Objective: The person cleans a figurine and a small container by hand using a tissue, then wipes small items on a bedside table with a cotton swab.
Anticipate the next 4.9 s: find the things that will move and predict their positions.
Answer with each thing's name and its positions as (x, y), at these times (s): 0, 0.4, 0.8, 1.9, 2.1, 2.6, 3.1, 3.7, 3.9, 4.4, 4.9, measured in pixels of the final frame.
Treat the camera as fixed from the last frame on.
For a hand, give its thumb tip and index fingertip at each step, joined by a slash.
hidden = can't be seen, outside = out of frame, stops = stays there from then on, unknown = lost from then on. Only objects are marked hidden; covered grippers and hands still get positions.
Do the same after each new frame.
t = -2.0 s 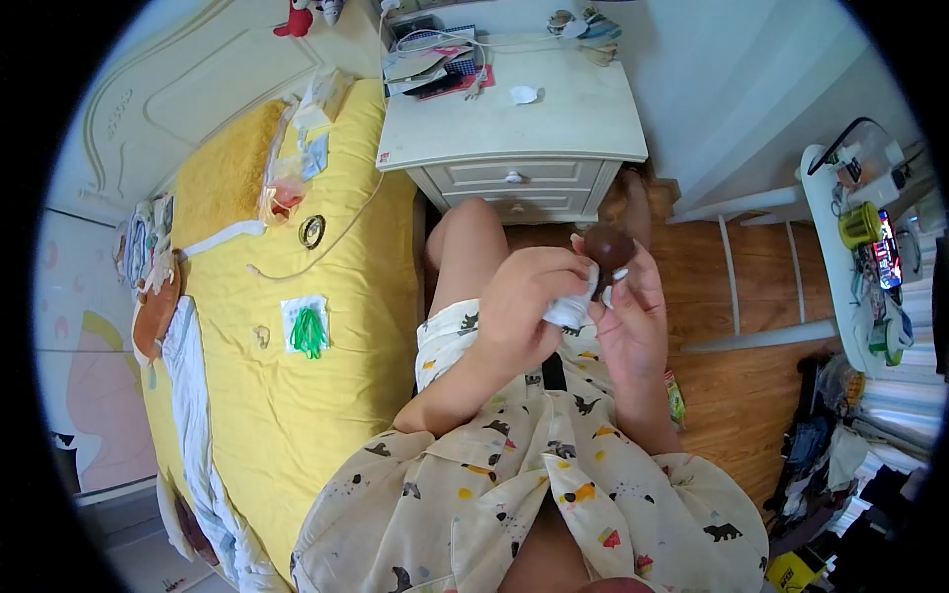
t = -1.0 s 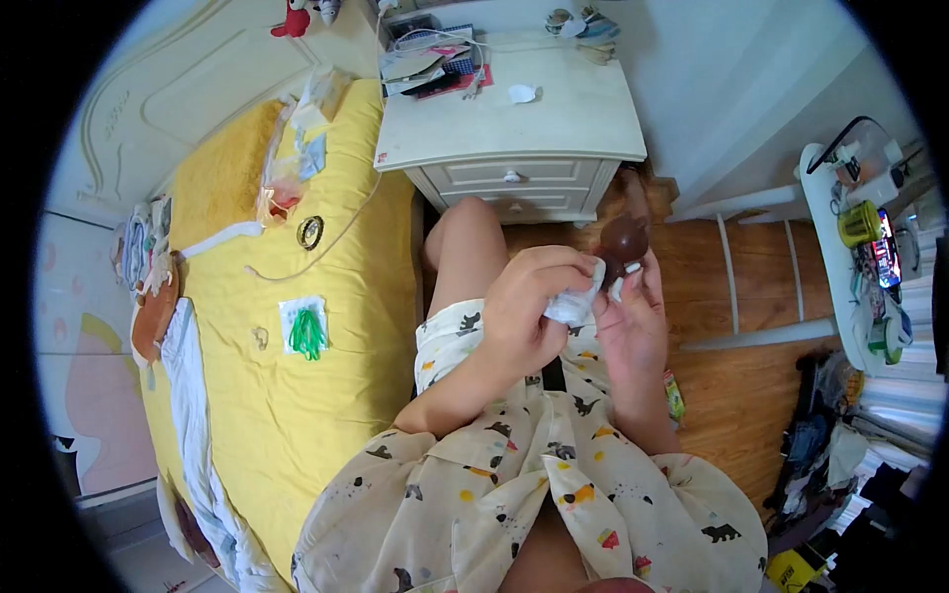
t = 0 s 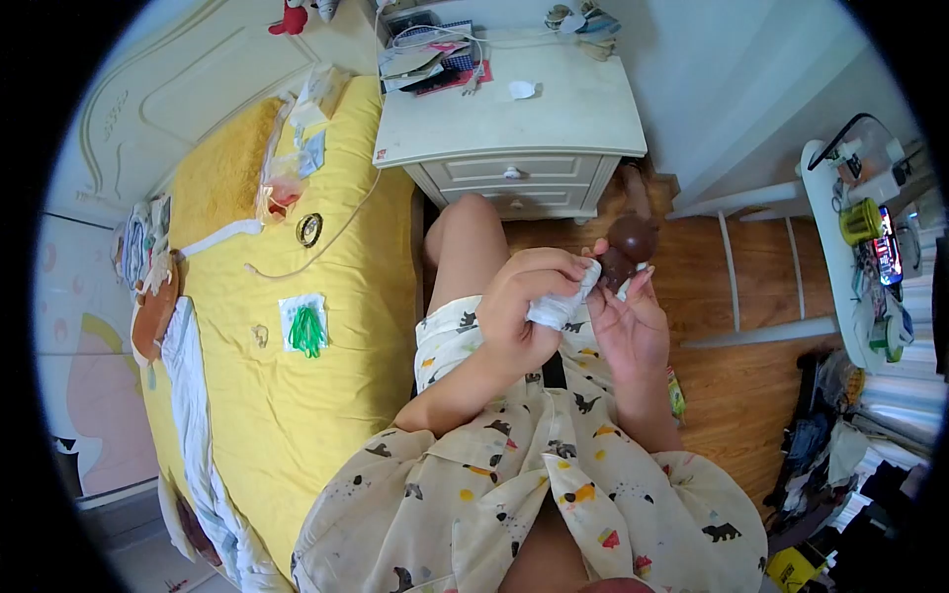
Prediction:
brown bear figurine: (626, 249) (629, 252) (628, 256) (617, 257) (612, 258) (612, 259) (610, 263) (615, 264) (610, 262) (609, 265) (603, 253)
white tissue: (564, 304) (567, 305) (561, 317) (574, 316) (568, 307) (568, 311) (535, 282) (555, 303) (557, 305) (551, 305) (561, 301)
left hand: (565, 296)/(570, 284) (571, 300)/(576, 287) (574, 311)/(570, 297) (573, 313)/(584, 292) (562, 286)/(570, 277) (569, 302)/(577, 286) (535, 277)/(540, 263) (563, 294)/(566, 284) (568, 292)/(568, 280) (567, 289)/(559, 285) (571, 289)/(567, 283)
right hand: (648, 275)/(624, 236) (642, 279)/(624, 236) (631, 288)/(621, 239) (615, 285)/(622, 231) (615, 282)/(616, 230) (606, 286)/(617, 231) (613, 287)/(617, 229) (615, 288)/(620, 233) (604, 289)/(612, 235) (599, 292)/(612, 236) (596, 277)/(603, 237)

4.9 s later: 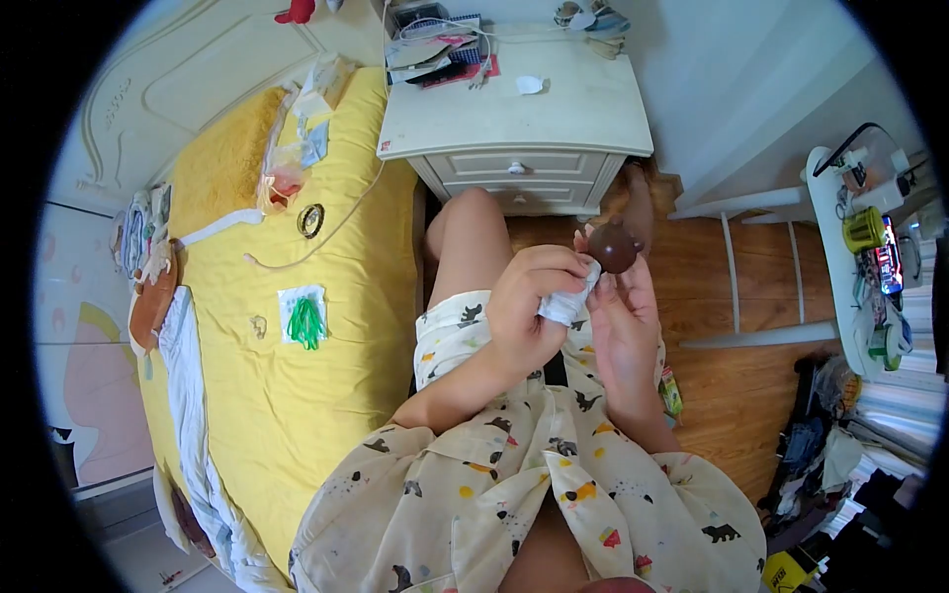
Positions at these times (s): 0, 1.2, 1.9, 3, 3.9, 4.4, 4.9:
brown bear figurine: (611, 252) (609, 255) (618, 258) (608, 259) (609, 276) (603, 270) (590, 256)
white tissue: (568, 299) (573, 313) (575, 297) (583, 319) (566, 315) (569, 302) (589, 322)
left hand: (578, 287)/(575, 281) (590, 301)/(584, 291) (560, 291)/(582, 273) (568, 307)/(589, 294) (564, 307)/(571, 292) (563, 300)/(572, 279) (580, 331)/(595, 304)
right hand: (603, 276)/(610, 236) (613, 287)/(609, 242) (618, 283)/(617, 239) (614, 294)/(603, 245) (593, 312)/(598, 248) (583, 298)/(599, 241) (584, 291)/(602, 239)

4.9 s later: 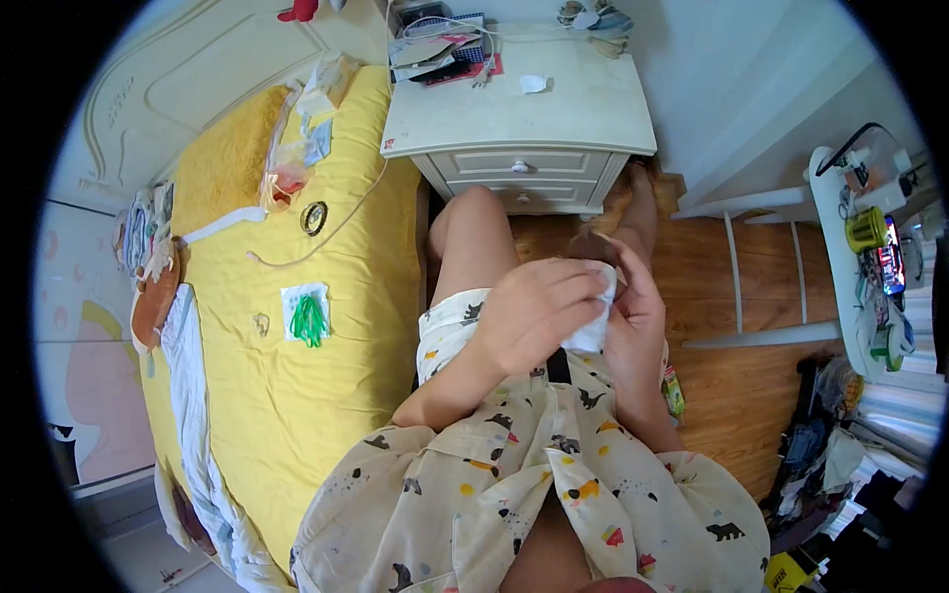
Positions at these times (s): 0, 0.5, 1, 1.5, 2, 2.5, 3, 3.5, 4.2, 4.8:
brown bear figurine: (595, 254) (601, 273) (597, 274) (586, 264) (599, 261) (599, 273) (601, 278) (595, 276) (579, 273) (592, 277)
white tissue: (593, 319) (536, 266) (556, 290) (548, 259) (539, 253) (541, 279) (522, 257) (533, 278) (542, 262) (551, 283)
left hand: (584, 328)/(600, 301) (532, 257)/(534, 246) (551, 285)/(560, 265) (541, 261)/(551, 238) (536, 255)/(542, 234) (544, 271)/(550, 258) (522, 247)/(527, 241) (534, 264)/(538, 254) (531, 259)/(543, 243) (539, 284)/(558, 272)
right hand: (588, 289)/(607, 237) (609, 288)/(621, 245) (614, 285)/(609, 242) (601, 275)/(602, 224) (620, 275)/(615, 222) (615, 303)/(608, 232) (616, 301)/(614, 227) (609, 304)/(608, 232) (598, 279)/(580, 232) (616, 274)/(578, 250)

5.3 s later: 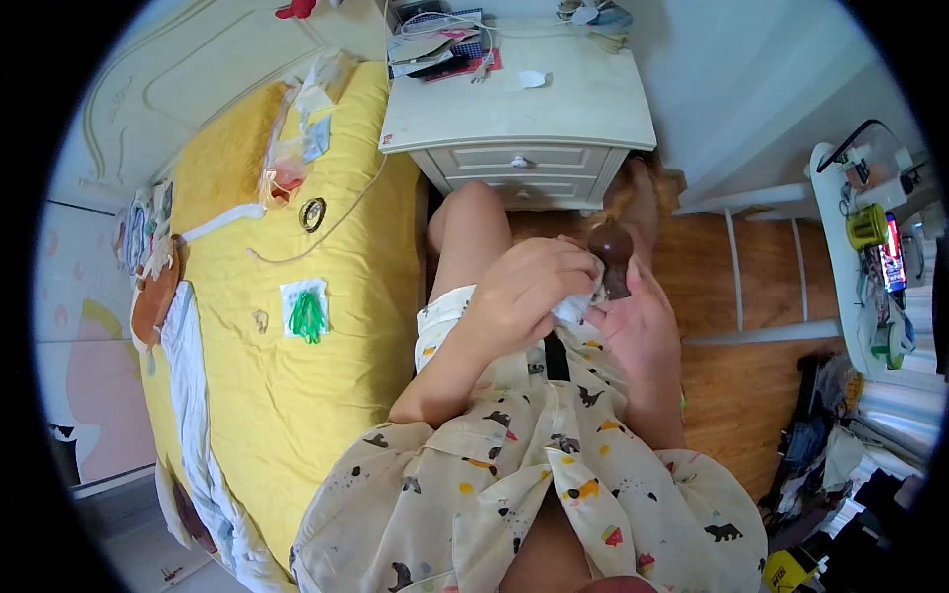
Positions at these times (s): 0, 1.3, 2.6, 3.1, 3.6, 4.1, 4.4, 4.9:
white tissue: (575, 305) (540, 280) (537, 259) (555, 278) (570, 290) (538, 268) (577, 304) (576, 315)
left hand: (565, 295)/(583, 281) (549, 279)/(554, 265) (541, 257)/(544, 240) (560, 277)/(563, 266) (570, 290)/(576, 280) (543, 270)/(545, 258) (569, 299)/(582, 287) (574, 305)/(590, 287)
right hand: (635, 270)/(609, 236) (635, 279)/(580, 238) (639, 261)/(592, 256) (644, 260)/(606, 246) (633, 267)/(594, 260) (629, 261)/(588, 259) (625, 250)/(595, 239) (625, 254)/(601, 239)

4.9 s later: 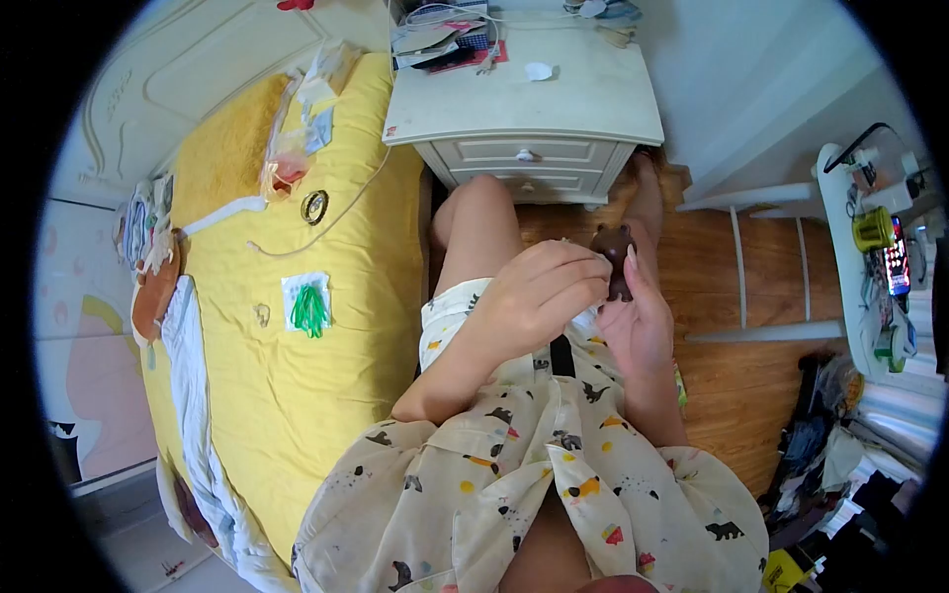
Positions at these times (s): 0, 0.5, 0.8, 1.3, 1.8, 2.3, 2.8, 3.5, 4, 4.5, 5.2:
brown bear figurine: (615, 261) (619, 265) (624, 266) (628, 267) (630, 263) (635, 261) (642, 258) (642, 270) (643, 271) (648, 270) (655, 271)
white tissue: (586, 314) (575, 292) (585, 297) (583, 301) (580, 291) (573, 293) (596, 303) (579, 312) (603, 325) (611, 325) (601, 310)
left hand: (584, 303)/(601, 286) (570, 288)/(584, 272) (580, 286)/(594, 280) (580, 292)/(592, 283) (582, 288)/(590, 273) (587, 292)/(587, 277) (596, 298)/(605, 286) (559, 306)/(593, 294) (599, 308)/(617, 303) (617, 306)/(626, 304) (593, 302)/(609, 292)
right hand: (636, 252)/(611, 237) (647, 249)/(601, 241) (653, 253)/(597, 242) (656, 251)/(604, 239) (656, 252)/(617, 237) (653, 251)/(612, 232) (665, 248)/(632, 226) (681, 261)/(620, 241) (679, 260)/(612, 244) (680, 255)/(617, 242) (691, 259)/(628, 241)

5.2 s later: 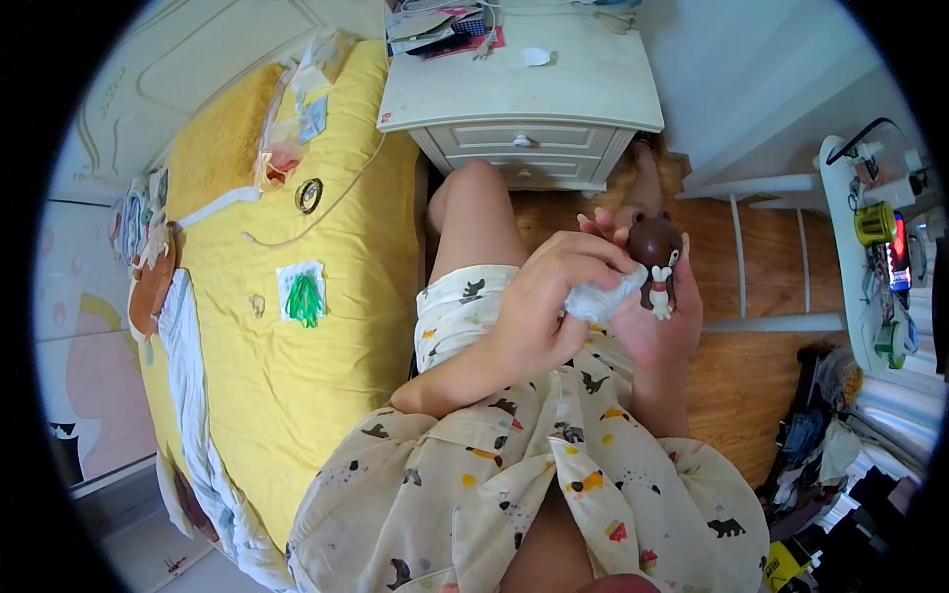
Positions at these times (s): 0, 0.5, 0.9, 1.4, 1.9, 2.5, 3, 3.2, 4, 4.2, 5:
brown bear figurine: (655, 258) (661, 258) (656, 254) (648, 258) (674, 272) (644, 262) (645, 255) (638, 253) (643, 252) (647, 251) (651, 254)
white tissue: (601, 298) (583, 282) (562, 250) (602, 312) (582, 285) (605, 319) (599, 317) (572, 298) (571, 277) (586, 283) (592, 316)
left hand: (591, 289)/(608, 279) (605, 292)/(582, 262) (585, 258)/(545, 210) (606, 311)/(609, 282) (589, 292)/(571, 269) (599, 307)/(595, 291) (616, 310)/(589, 295) (588, 296)/(559, 278) (572, 282)/(565, 264) (585, 282)/(580, 269) (593, 307)/(589, 296)
right hand: (693, 246)/(628, 227) (698, 254)/(654, 215) (693, 244)/(635, 221) (651, 254)/(613, 224) (710, 263)/(636, 241) (610, 258)/(621, 220) (682, 250)/(621, 221) (667, 249)/(614, 218) (668, 251)/(645, 210) (660, 252)/(652, 212) (671, 256)/(658, 213)

